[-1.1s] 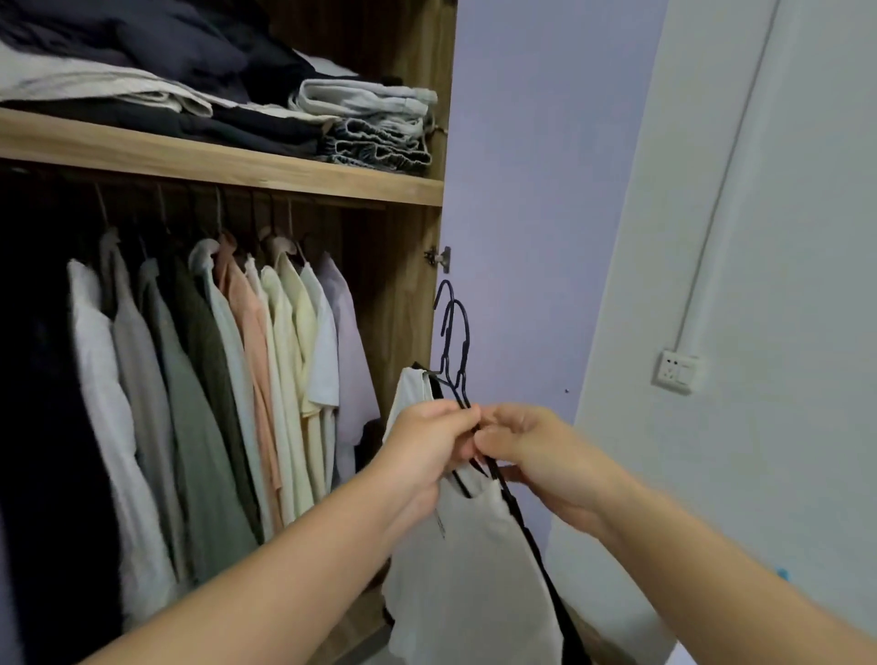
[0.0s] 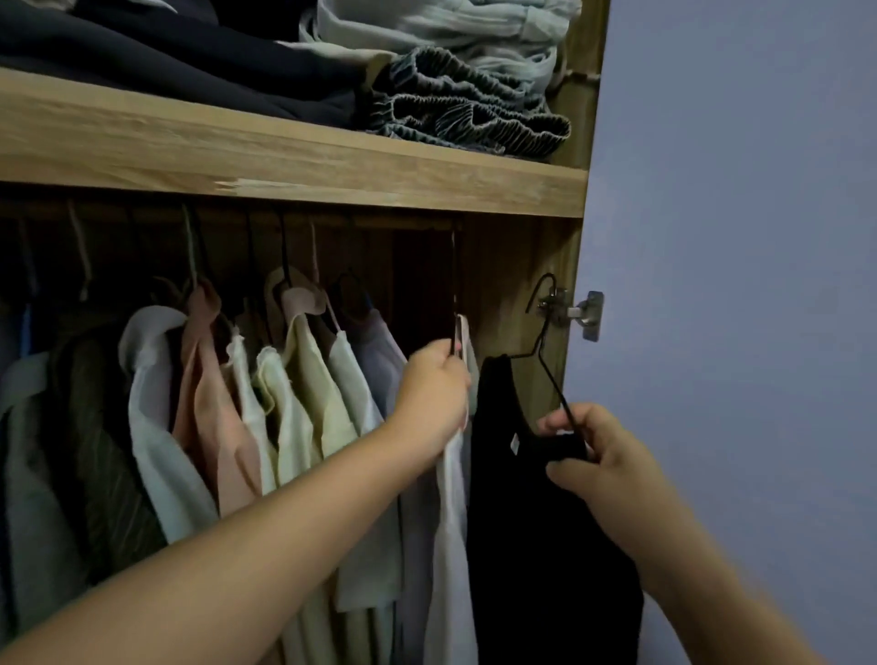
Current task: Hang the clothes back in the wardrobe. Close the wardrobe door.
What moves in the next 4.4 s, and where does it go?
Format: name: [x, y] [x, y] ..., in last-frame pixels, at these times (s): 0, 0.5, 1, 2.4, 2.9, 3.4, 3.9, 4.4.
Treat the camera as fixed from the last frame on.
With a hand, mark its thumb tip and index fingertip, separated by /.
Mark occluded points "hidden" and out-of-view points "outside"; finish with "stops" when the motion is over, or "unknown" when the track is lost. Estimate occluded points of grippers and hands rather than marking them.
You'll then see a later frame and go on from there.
white T-shirt on a hanger: [451, 507] [429, 446] [408, 431] [400, 478] [401, 460] stops
black top on a hanger: [548, 542] [476, 436] [451, 421] [435, 465] stops
lavender and white wardrobe door with black handle: [733, 315] [733, 315] [733, 315] [733, 315] [733, 315] [733, 315] [747, 480] [717, 522]
left hand: [450, 358]/[475, 354] [402, 283]/[404, 281] [378, 278]/[367, 269] [400, 384]/[389, 342] [443, 607]/[433, 569] outside outside outside
right hand: [540, 464]/[536, 434] [453, 325]/[447, 308] [427, 326]/[420, 307] [472, 462]/[480, 434] outside outside outside outside

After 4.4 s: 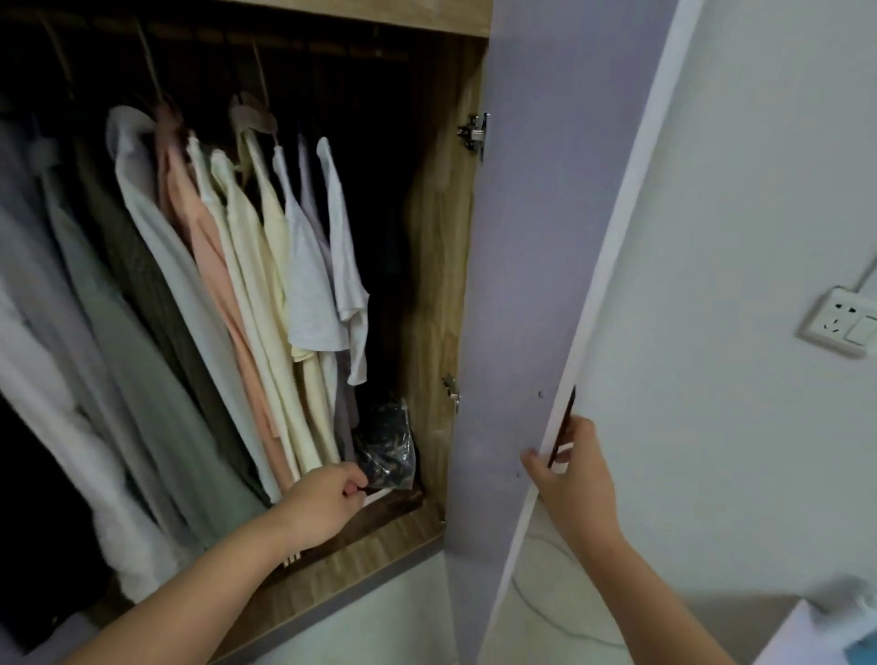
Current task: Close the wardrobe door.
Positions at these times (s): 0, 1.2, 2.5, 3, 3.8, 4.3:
lavender and white wardrobe door with black handle: [541, 288] [353, 251] [381, 274] stops
lavender and white wardrobe door with black handle: hidden outside outside outside [11, 340] [39, 331]
left hand: [363, 483]/[371, 473] [118, 539]/[124, 533] outside outside [208, 380]/[222, 392] [221, 334]/[234, 348]
right hand: [524, 447]/[550, 425] [290, 342]/[270, 326] outside [239, 657]/[231, 635] [423, 444]/[413, 438] [396, 416]/[388, 412]

